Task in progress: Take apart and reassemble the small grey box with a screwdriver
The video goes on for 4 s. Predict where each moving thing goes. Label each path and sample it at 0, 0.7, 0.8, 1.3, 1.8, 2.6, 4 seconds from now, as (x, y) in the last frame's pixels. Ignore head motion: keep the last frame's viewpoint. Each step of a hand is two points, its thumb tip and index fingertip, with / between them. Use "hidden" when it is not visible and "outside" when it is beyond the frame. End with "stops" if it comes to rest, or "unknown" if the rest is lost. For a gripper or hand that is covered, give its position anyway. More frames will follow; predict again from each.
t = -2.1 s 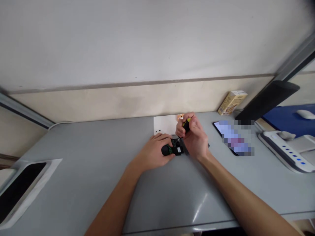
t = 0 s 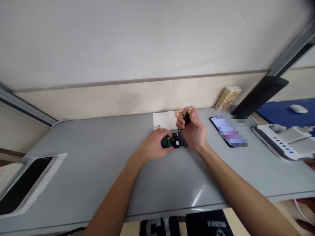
black and yellow screwdriver: (187, 119) (178, 124) (177, 125) (178, 124) (176, 124) (169, 117) (171, 118)
left hand: (172, 147)/(173, 141) (159, 132)/(160, 136) (160, 132)/(160, 136) (160, 131)/(159, 138) stops
right hand: (193, 107)/(187, 116) (186, 113)/(184, 121) (183, 113)/(182, 121) (185, 113)/(182, 119) (185, 113)/(181, 120) (175, 103)/(171, 112) (177, 107)/(172, 116)

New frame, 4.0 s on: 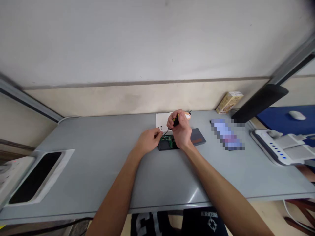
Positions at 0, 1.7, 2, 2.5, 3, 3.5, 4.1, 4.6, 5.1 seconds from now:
right hand: (181, 112)/(176, 119) (173, 113)/(165, 120) (176, 111)/(175, 116) (182, 108)/(176, 114) (181, 107)/(174, 115) (180, 108)/(174, 116) (176, 110)/(173, 114) (179, 109)/(176, 114) (175, 111)/(176, 113)

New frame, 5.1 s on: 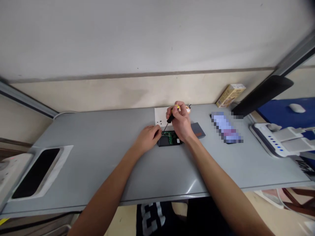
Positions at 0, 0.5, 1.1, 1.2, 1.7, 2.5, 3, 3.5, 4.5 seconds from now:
right hand: (175, 106)/(176, 108) (178, 105)/(174, 109) (183, 104)/(171, 112) (184, 104)/(171, 113) (183, 104)/(171, 114) (181, 104)/(172, 114) stops

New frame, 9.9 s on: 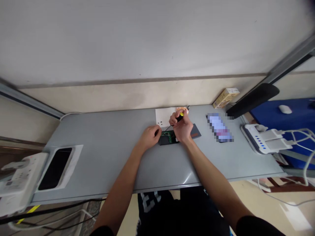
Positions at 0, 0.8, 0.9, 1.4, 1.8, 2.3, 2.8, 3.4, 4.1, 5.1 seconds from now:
black and yellow screwdriver: (179, 118) (177, 118) (178, 118) (178, 118) (177, 119) (177, 120) (177, 120) (173, 122) stops
right hand: (184, 109)/(178, 118) (183, 110)/(177, 118) (183, 109)/(177, 118) (183, 109)/(178, 118) (183, 110)/(177, 119) (183, 111)/(176, 119) (183, 110)/(176, 119) (180, 113)/(173, 122) (180, 113)/(173, 122) (184, 112)/(174, 122)

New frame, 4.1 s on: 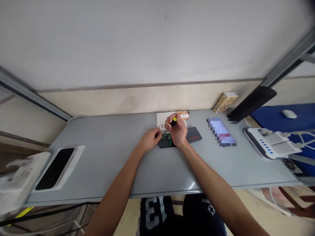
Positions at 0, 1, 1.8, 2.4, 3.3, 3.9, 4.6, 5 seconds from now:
black and yellow screwdriver: (173, 123) (173, 123) (174, 122) (176, 121) (175, 122) (190, 116) (208, 112) (197, 124)
tiny black screw: hidden hidden hidden hidden hidden (162, 127) (174, 123) (175, 125)
left hand: (161, 133)/(159, 138) (162, 133)/(159, 138) (161, 133)/(159, 137) (161, 134)/(163, 135) (161, 135)/(162, 137) (162, 129)/(163, 130) (175, 128)/(174, 125) (174, 145)/(175, 130)
right hand: (178, 113)/(172, 122) (182, 112)/(172, 122) (179, 113)/(174, 122) (181, 112)/(175, 120) (184, 111)/(176, 120) (201, 106)/(192, 113) (219, 103)/(210, 109) (194, 123)/(191, 124)

